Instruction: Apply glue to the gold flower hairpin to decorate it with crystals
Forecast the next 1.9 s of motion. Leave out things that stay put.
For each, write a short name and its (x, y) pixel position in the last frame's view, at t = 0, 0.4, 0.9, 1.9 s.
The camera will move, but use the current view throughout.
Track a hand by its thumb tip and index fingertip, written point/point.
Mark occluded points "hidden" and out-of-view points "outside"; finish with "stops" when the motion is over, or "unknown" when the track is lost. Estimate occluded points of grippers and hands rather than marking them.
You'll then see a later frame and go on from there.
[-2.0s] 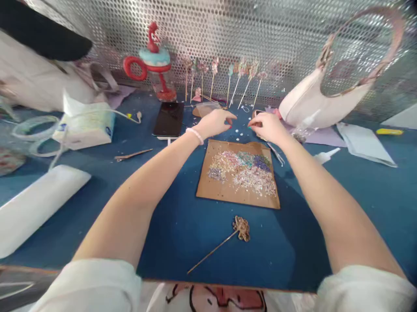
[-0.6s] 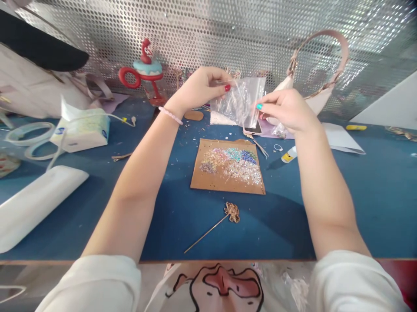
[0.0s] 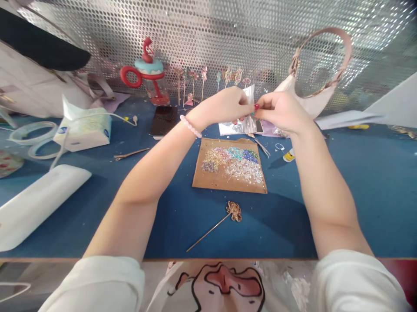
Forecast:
left hand: (252, 109)/(242, 121) (251, 105)/(246, 118) (252, 103)/(248, 115) (251, 106)/(250, 117)
right hand: (250, 116)/(253, 116) (246, 113)/(256, 113) (252, 105)/(257, 107) (261, 108)/(261, 117)

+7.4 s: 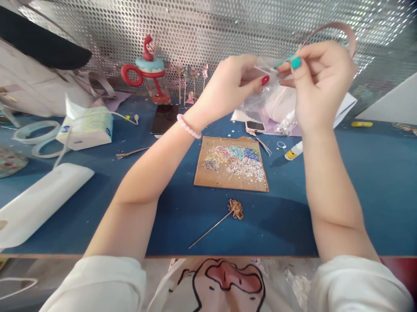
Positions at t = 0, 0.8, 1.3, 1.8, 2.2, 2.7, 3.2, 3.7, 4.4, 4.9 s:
clear zip bag of white beads: (257, 97) (260, 101) (263, 96) (261, 91) (254, 92) (246, 103) (247, 110) (245, 123) (242, 134) (243, 132)
left hand: (268, 82)/(272, 82) (270, 73)/(265, 83) (255, 113)/(260, 66) unknown
right hand: (292, 60)/(290, 60) (283, 83)/(279, 81) (286, 80)/(282, 81) (288, 78)/(284, 80) (282, 89)/(276, 89) (275, 94)/(269, 96) (280, 100)/(270, 103) (267, 106)/(261, 110) (252, 118)/(243, 125) (254, 116)/(245, 123)

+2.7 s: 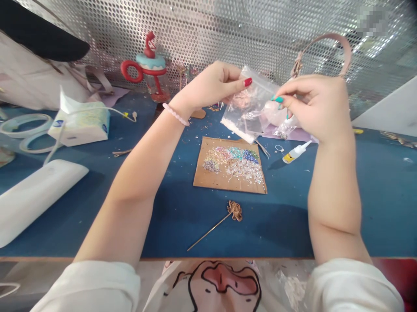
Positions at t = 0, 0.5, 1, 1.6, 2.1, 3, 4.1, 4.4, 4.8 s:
clear zip bag of white beads: (249, 106) (249, 113) (247, 126) (243, 137) (245, 135) (247, 122) (243, 120) (243, 123) (243, 124)
left hand: (254, 88)/(248, 100) (248, 92)/(243, 101) (245, 109)/(240, 114) (245, 116)/(244, 124) (246, 114)/(244, 123) (240, 101)/(234, 110) (245, 97)/(239, 108) (243, 101)/(240, 111) (248, 103)/(241, 113)
right hand: (277, 99)/(272, 101) (282, 105)/(272, 107) (269, 110)/(263, 114) (254, 121)/(245, 127) (256, 119)/(246, 125) (271, 113)/(265, 118) (268, 112)/(263, 118) stops

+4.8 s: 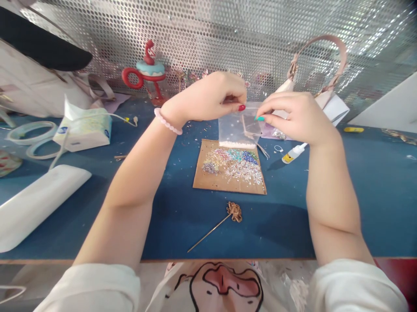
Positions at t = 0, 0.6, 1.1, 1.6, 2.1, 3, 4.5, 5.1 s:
clear zip bag of white beads: (240, 127) (237, 132) (237, 123) (232, 129) (229, 133) (237, 125) (246, 114) (215, 97)
left hand: (244, 106)/(237, 116) (244, 112)/(237, 123) (240, 102)/(240, 111) (244, 104)/(245, 114) (246, 104)/(247, 118) (250, 99)/(242, 110) (241, 104)/(229, 110) (212, 89)/(209, 96)
right hand: (261, 116)/(258, 123) (255, 119)/(248, 128) (255, 117)/(251, 122) (251, 123)/(245, 126) (250, 125)/(242, 128) (254, 120)/(249, 126) (265, 109)/(259, 109) (263, 109)/(257, 112)

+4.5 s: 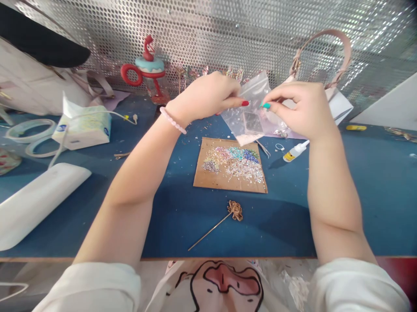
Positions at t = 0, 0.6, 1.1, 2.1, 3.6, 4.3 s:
clear zip bag of white beads: (248, 111) (215, 93) (213, 125) stops
metal tweezers: (263, 147) (263, 147) (263, 147) (263, 147) (263, 150) (272, 149)
left hand: (243, 101)/(231, 107) (213, 86)/(209, 93) (216, 118)/(216, 121) (237, 262)/(226, 258) (234, 260)/(222, 256) (235, 252)/(230, 253)
right hand: (268, 106)/(262, 106) (265, 106)/(259, 110) (256, 116)/(249, 121) (253, 181)/(246, 183) (278, 159)/(265, 155) (277, 154)/(268, 151)

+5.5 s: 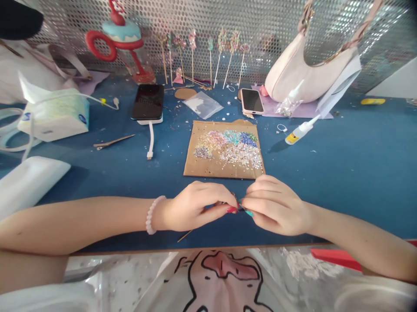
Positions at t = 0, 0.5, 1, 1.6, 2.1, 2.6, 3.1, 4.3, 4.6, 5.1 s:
left hand: (231, 207)/(238, 212) (228, 204)/(238, 212) (227, 206)/(231, 211) (225, 208)/(232, 211) (224, 206)/(230, 212) (225, 207)/(231, 211) (225, 206)/(230, 214) (224, 214)/(232, 220) (230, 213)/(227, 218) (227, 209)/(227, 219)
right hand: (250, 208)/(241, 208) (251, 205)/(242, 207) (250, 206)/(242, 205) (249, 208)/(240, 207) (249, 208)/(239, 207) (249, 208)/(240, 207) (249, 208)/(242, 206) (246, 212)/(241, 209) (243, 213)/(240, 208) (245, 216)/(241, 212)

